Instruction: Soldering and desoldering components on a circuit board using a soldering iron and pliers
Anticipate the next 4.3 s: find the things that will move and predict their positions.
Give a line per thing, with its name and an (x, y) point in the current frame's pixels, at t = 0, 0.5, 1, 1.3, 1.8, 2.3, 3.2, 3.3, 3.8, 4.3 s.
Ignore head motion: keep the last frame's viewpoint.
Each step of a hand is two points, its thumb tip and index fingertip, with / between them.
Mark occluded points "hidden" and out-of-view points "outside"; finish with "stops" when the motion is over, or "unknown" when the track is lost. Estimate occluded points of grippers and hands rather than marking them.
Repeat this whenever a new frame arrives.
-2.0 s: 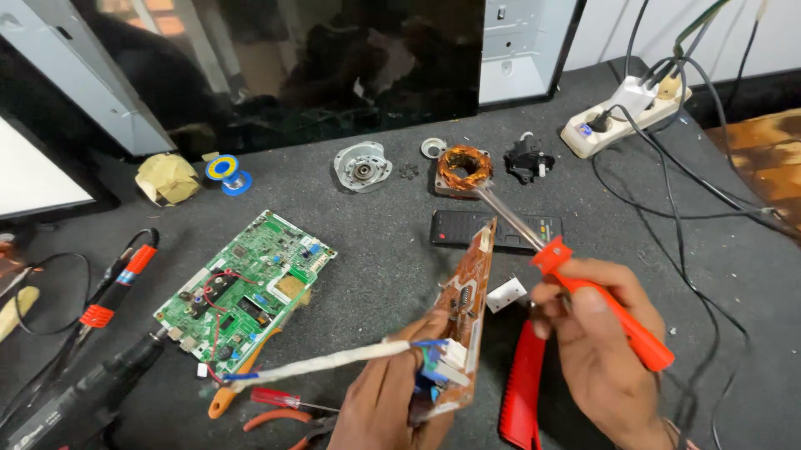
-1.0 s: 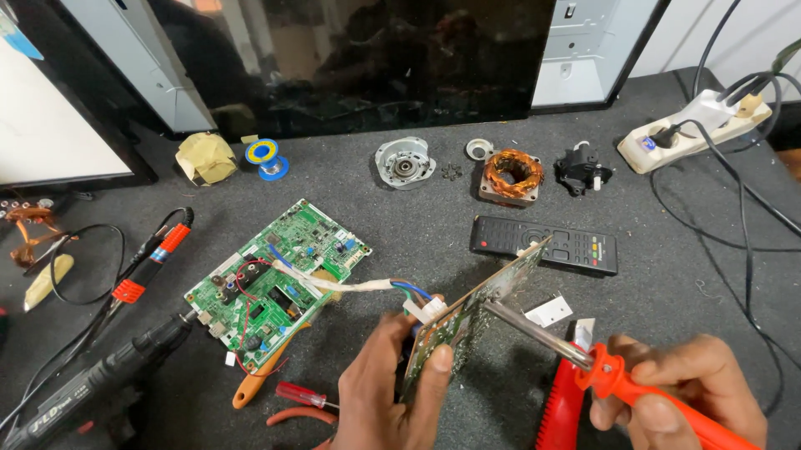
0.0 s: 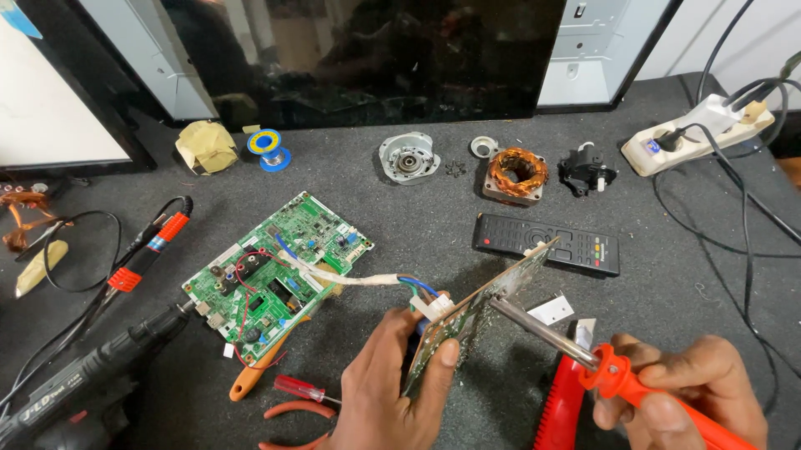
orange-handled soldering iron: (616, 379) (608, 379) (605, 382) (611, 381) (626, 374) (625, 361) (608, 384) (609, 383) (609, 376) (614, 369)
left hand: (448, 348)/(440, 306) (449, 350)/(436, 320) (455, 353)/(428, 321) (459, 355)/(431, 321) (463, 359)/(436, 320) (457, 356)/(428, 317) (450, 348)/(433, 310) (450, 347)/(430, 311) (449, 348)/(432, 310) (451, 347)/(424, 311)
right hand: (658, 404)/(653, 388) (646, 407)/(647, 392) (631, 420)/(632, 392) (643, 414)/(638, 392) (668, 403)/(664, 380) (663, 371)/(656, 369) (637, 406)/(641, 397) (638, 406)/(641, 395) (640, 401)/(645, 390) (655, 392)/(653, 381)

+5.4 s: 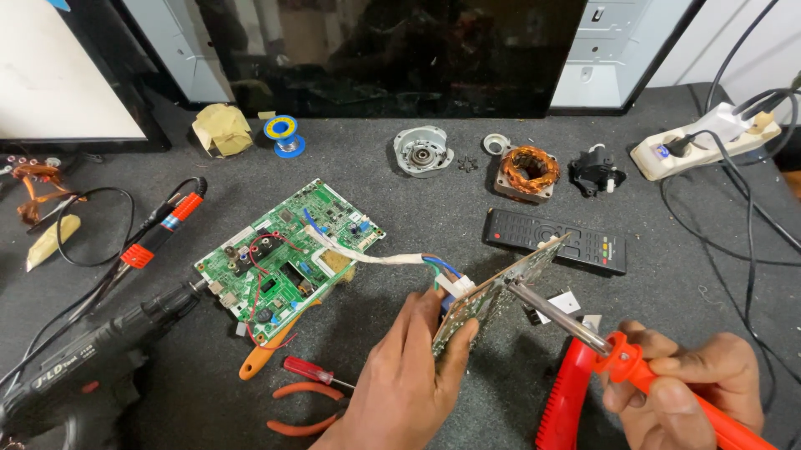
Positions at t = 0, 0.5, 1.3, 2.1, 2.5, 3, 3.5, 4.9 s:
orange-handled soldering iron: (628, 364) (630, 366) (632, 360) (626, 365) (636, 363) (646, 360) (695, 349) (622, 377)
left hand: (475, 333)/(440, 294) (477, 333)/(444, 292) (474, 327)/(437, 286) (475, 332)/(442, 293) (483, 335)/(446, 292) (488, 336)/(450, 297) (468, 314)/(440, 275) (482, 339)/(442, 297)
right hand: (667, 391)/(669, 378) (668, 395)/(674, 379) (671, 386)/(677, 380) (667, 389)/(677, 387) (683, 387)/(684, 383) (695, 377)/(696, 380) (743, 370)/(746, 383) (637, 390)/(645, 405)

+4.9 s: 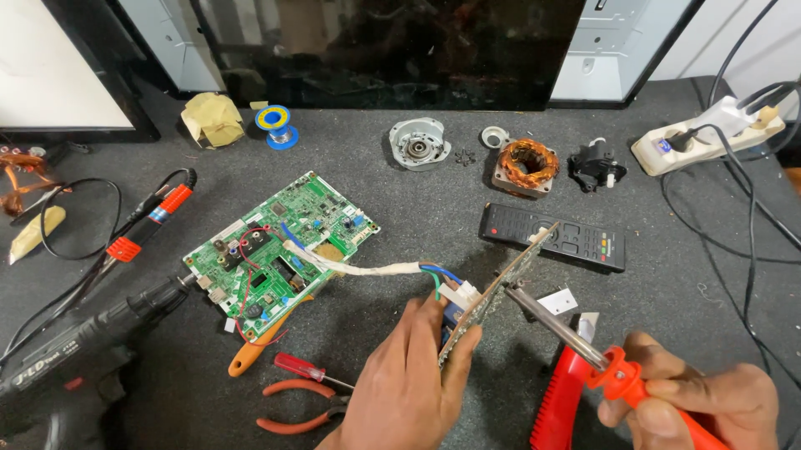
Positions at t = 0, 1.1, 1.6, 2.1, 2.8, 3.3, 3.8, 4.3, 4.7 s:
orange-handled soldering iron: (622, 379) (636, 366) (630, 370) (616, 376) (636, 367) (619, 374) (628, 376) (618, 378) (626, 380)
right hand: (637, 393)/(645, 408) (681, 390)/(679, 376) (676, 401)/(678, 384) (661, 389)/(630, 364) (682, 396)/(680, 378) (653, 396)/(654, 380) (675, 384)/(630, 350) (648, 403)/(633, 354) (658, 406)/(650, 358)

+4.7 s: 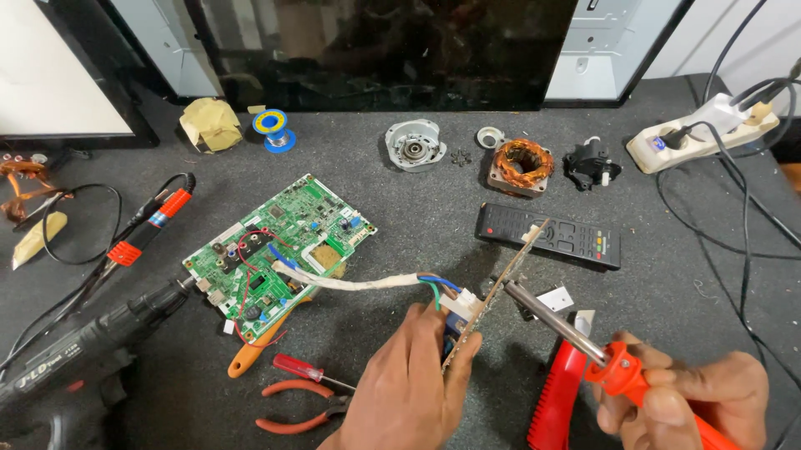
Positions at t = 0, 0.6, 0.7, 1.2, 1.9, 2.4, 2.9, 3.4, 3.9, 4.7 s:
orange-handled soldering iron: (622, 374) (615, 369) (610, 368) (614, 370) (613, 371) (608, 380) (623, 363) (617, 361) (615, 365) (651, 338)
brown circuit board with white cable: (492, 297) (477, 292) (480, 294) (481, 295) (482, 295) (485, 298) (487, 299) (481, 294) (481, 295) (503, 311)
left hand: (477, 344)/(441, 299) (458, 331)/(432, 297) (461, 336)/(433, 300) (463, 337)/(435, 301) (463, 340)/(434, 300) (470, 345)/(434, 305) (472, 343)/(438, 301) (462, 340)/(433, 297) (463, 341)/(433, 298) (480, 355)/(449, 315)
right hand: (653, 399)/(645, 351) (655, 395)/(658, 375) (652, 393)/(648, 374) (658, 399)/(660, 380) (659, 402)/(661, 383) (648, 400)/(621, 359) (667, 364)/(670, 377) (664, 377)/(659, 381) (659, 383)/(660, 383) (700, 321)/(685, 344)

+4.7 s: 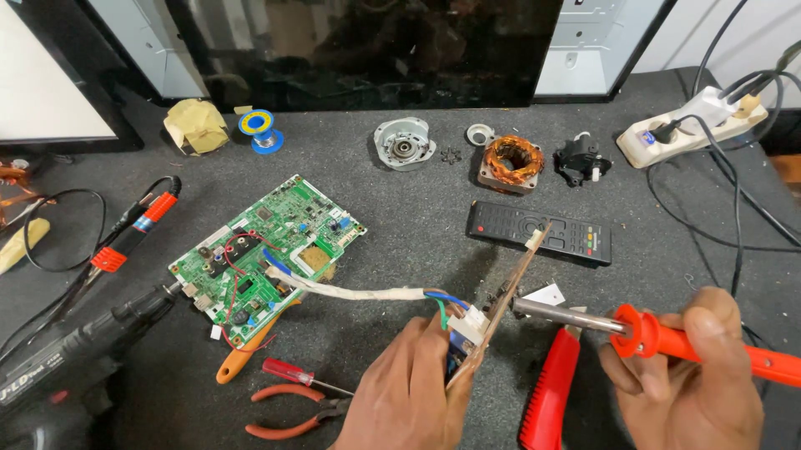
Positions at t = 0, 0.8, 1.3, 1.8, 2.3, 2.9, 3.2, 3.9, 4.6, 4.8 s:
orange-handled soldering iron: (646, 335) (635, 362) (616, 361) (597, 374) (585, 391) (600, 397) (599, 383) (596, 391) (586, 396) (602, 377)
brown circuit board with white cable: (497, 310) (471, 288) (475, 296) (477, 296) (476, 296) (479, 298) (474, 294) stops
left hand: (475, 355)/(443, 315) (449, 328)/(426, 291) (456, 341)/(429, 304) (460, 341)/(427, 297) (462, 341)/(425, 301) (460, 342)/(428, 297) (454, 338)/(428, 303) stops
right hand: (694, 318)/(679, 341) (693, 383)/(704, 384) (672, 393)/(672, 373) (637, 384)/(604, 345) (603, 436)/(584, 411) (634, 405)/(582, 428) (631, 394)/(581, 404) (625, 401)/(579, 426) (616, 408)/(578, 428) (642, 380)/(587, 406)

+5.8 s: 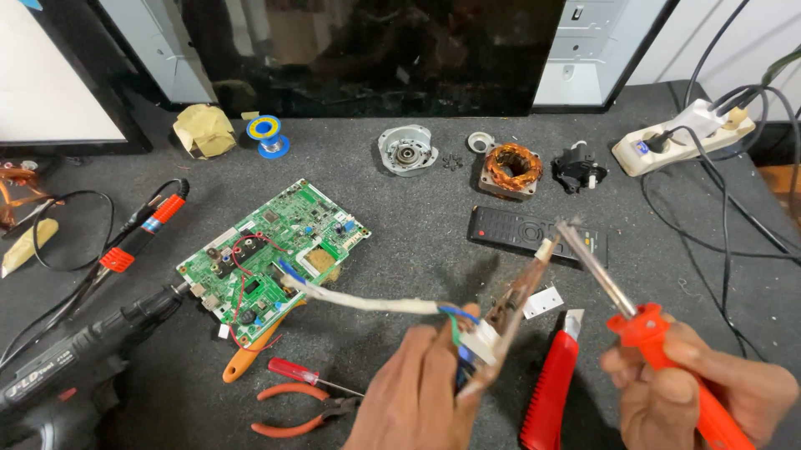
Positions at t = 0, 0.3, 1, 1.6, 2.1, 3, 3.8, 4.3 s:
orange-handled soldering iron: (646, 334) (621, 297) (619, 299) (609, 322) (589, 306) (574, 306) (570, 300) (549, 295)
brown circuit board with white cable: (504, 319) (499, 335) (501, 325) (493, 327) (478, 316) (475, 319) (470, 316) (451, 342)
left hand: (480, 367)/(462, 317) (494, 373)/(511, 336) (523, 423)/(540, 352) (540, 345)/(540, 345) (529, 330)/(530, 337) (525, 330)/(525, 336) (499, 324)/(523, 328) unknown
right hand: (701, 312)/(663, 308) (645, 359)/(638, 310) (576, 372)/(623, 311) (566, 383)/(610, 337) (555, 363)/(589, 315) (546, 358)/(574, 309) (543, 353)/(567, 303) (528, 342)/(547, 293)

